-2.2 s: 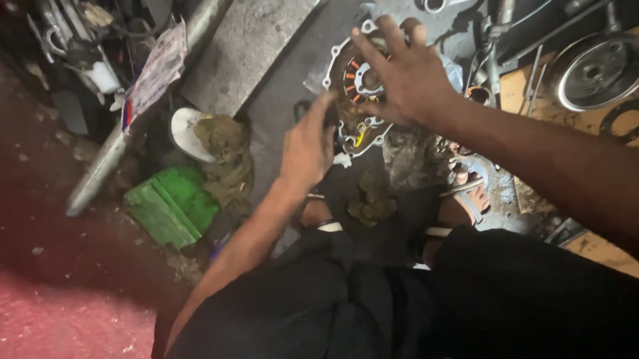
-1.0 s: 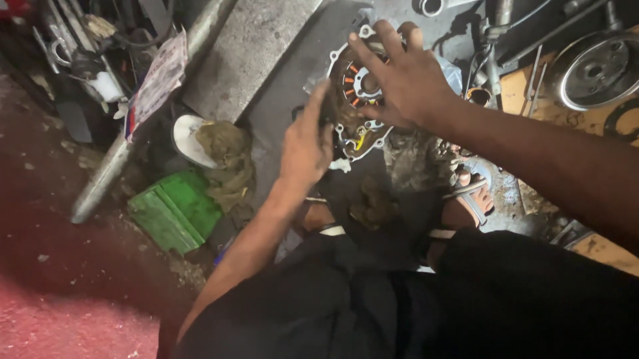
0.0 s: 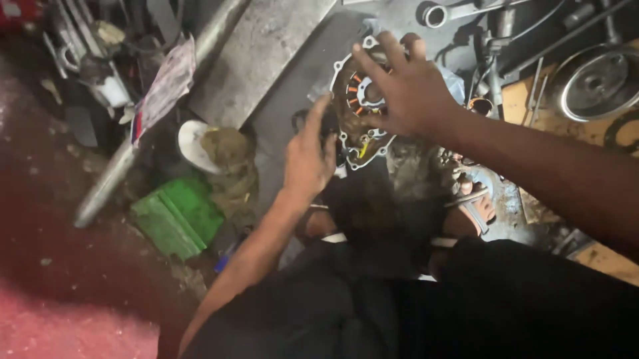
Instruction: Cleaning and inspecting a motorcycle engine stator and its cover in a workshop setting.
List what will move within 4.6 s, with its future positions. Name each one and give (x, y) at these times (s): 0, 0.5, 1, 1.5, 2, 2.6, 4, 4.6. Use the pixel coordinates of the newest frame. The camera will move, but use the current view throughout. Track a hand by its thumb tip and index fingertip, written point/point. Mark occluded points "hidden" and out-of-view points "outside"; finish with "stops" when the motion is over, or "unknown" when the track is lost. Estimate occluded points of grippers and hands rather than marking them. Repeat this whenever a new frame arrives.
engine stator cover with copper coils: (371, 97) (369, 90) stops
left hand: (330, 133)/(322, 90) (334, 131)/(328, 90) (332, 130)/(327, 90) (333, 131)/(325, 91) (331, 128)/(321, 86) (336, 126)/(333, 81) (336, 133)/(365, 96) (339, 133)/(339, 88)

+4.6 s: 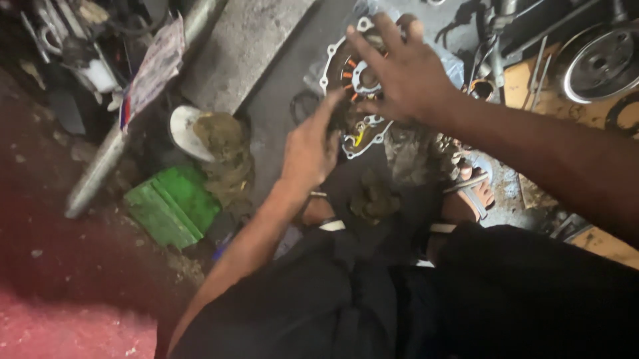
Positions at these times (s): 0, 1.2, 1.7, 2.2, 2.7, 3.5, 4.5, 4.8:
engine stator cover with copper coils: (363, 82) (374, 88) (355, 102) (481, 143) hidden hidden hidden hidden
left hand: (333, 128)/(331, 81) (261, 74)/(235, 26) (327, 82)/(308, 76) unknown
right hand: (362, 109)/(351, 30) (434, 96)/(451, 65) (391, 94)/(394, 109) outside/(591, 3) unknown

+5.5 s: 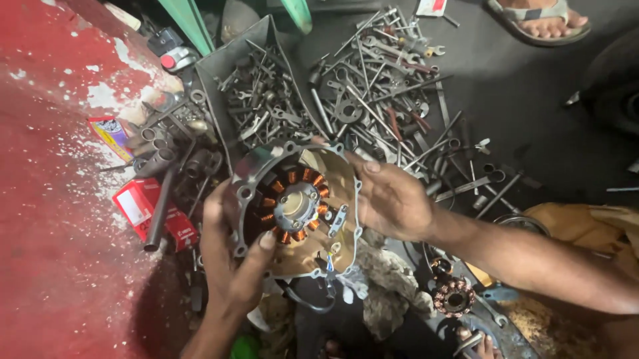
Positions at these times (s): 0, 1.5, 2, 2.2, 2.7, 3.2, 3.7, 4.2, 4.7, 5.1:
engine stator cover with copper coils: (298, 209) (288, 212) (296, 203) (300, 197) (300, 194) (300, 141) (307, 110) (241, 167) (200, 149) (228, 130)
dirty off-white rag: (385, 284) (385, 284) (385, 284) (385, 284) (385, 284) (385, 284) (385, 284) (385, 284) (371, 285) (304, 248)
left hand: (269, 236)/(235, 177) (244, 239)/(212, 171) (253, 219)/(232, 167) (263, 207)/(239, 166) (264, 190)/(249, 162) (255, 218)/(290, 189) (221, 161)/(299, 116) (157, 178)/(222, 125) (121, 170)/(181, 105) (154, 148)/(196, 107)
right hand: (369, 168)/(332, 158) (371, 179)/(310, 138) (367, 162)/(317, 152) (363, 160)/(323, 154) (358, 162)/(323, 158) (368, 109)/(327, 107) (382, 86)/(343, 68) (380, 249)/(383, 236) (390, 287)/(386, 268) (327, 198)/(297, 177)

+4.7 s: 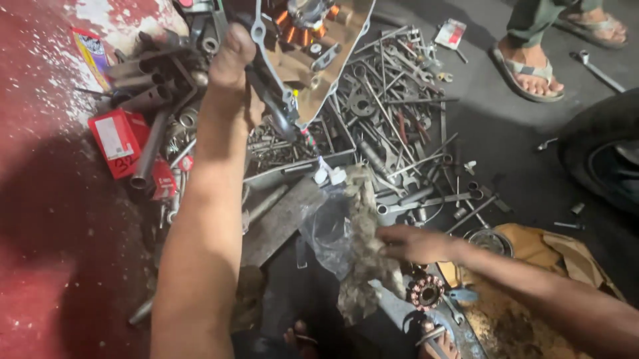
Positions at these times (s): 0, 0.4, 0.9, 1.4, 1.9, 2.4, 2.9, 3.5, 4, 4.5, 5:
engine stator cover with copper coils: (308, 45) (322, 42) (342, 37) (343, 32) (326, 28) (346, 21) (389, 67) (397, 57) (386, 36) (377, 67) (350, 91)
dirty off-white rag: (367, 249) (379, 157) (418, 16) (424, 118) (443, 114) (420, 80) (398, 117) (392, 116) (389, 80) (376, 156) (358, 136)
left hand: (246, 34)/(295, 2) (263, 32)/(291, 16) (294, 12)/outside (279, 8)/outside (241, 2)/outside (271, 6)/outside (352, 76)/(363, 41) (369, 85)/(371, 34) (369, 61)/(360, 6) (358, 86)/(356, 52) (329, 93)/(320, 77)
right hand: (383, 255)/(379, 240) (396, 127)/(381, 97) (451, 3)/outside (427, 60)/(426, 61) (488, 58)/(484, 64) (428, 116)/(428, 56) (396, 143)/(398, 107) (374, 129)/(379, 89) (377, 117)/(390, 89) (377, 136)/(371, 109) (361, 143)/(367, 131)

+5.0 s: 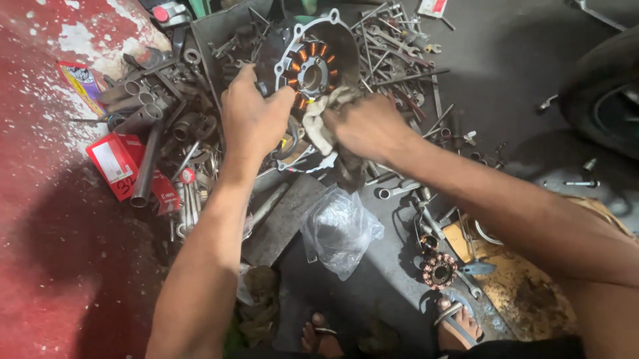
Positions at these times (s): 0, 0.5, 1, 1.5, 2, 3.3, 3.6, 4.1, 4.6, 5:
engine stator cover with copper coils: (308, 82) (293, 81) (312, 85) (292, 87) (286, 89) (315, 93) (322, 92) (278, 91) (298, 97) (314, 96)
dirty off-white rag: (332, 125) (409, 115) (331, 150) (318, 126) (396, 107) (333, 149) (333, 164) (359, 192) (354, 153) (321, 152)
left hand: (285, 88)/(275, 73) (262, 81)/(256, 68) (277, 94)/(274, 76) (253, 95)/(262, 82) (247, 96)/(257, 81) (278, 108)/(273, 84) (284, 116)/(280, 84) (238, 99)/(238, 88) (253, 104)/(249, 77) (273, 113)/(266, 80)
right hand: (337, 131)/(341, 118) (431, 93)/(414, 93) (343, 163)/(328, 126) (326, 149)/(328, 115) (412, 89)/(405, 82) (336, 176)/(325, 137) (331, 178)/(313, 129) (380, 211)/(370, 204) (368, 182)/(354, 156) (325, 172)/(322, 138)

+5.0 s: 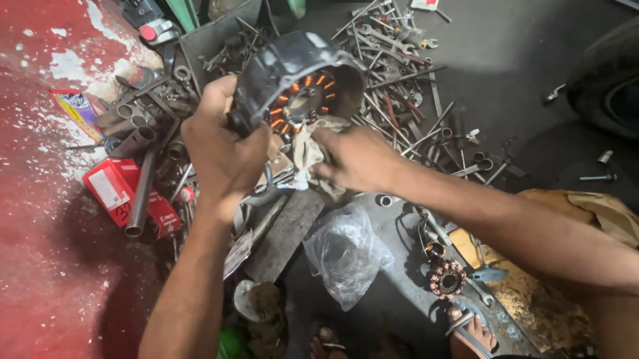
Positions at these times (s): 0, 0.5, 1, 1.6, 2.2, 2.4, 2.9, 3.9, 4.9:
engine stator cover with copper coils: (300, 95) (274, 98) (281, 97) (268, 98) (286, 74) (256, 90) (286, 69) (283, 122) (307, 137)
dirty off-white rag: (316, 152) (359, 233) (343, 148) (346, 220) (298, 126) (325, 222) (352, 168) (331, 136) (335, 151)
left hand: (258, 115)/(248, 81) (225, 104)/(214, 82) (222, 106)/(210, 81) (206, 98)/(195, 91) (228, 92)/(214, 86) (194, 93)/(183, 91) (240, 87)/(225, 79) (250, 107)/(238, 97) (284, 119)/(275, 104)
right hand: (320, 171)/(316, 136) (378, 253)/(355, 251) (366, 182)/(356, 163) (380, 230)/(358, 235) (312, 150)/(314, 121) (351, 214)/(333, 209) (328, 124)/(325, 97) (353, 109)/(334, 95) (363, 151)/(349, 117)

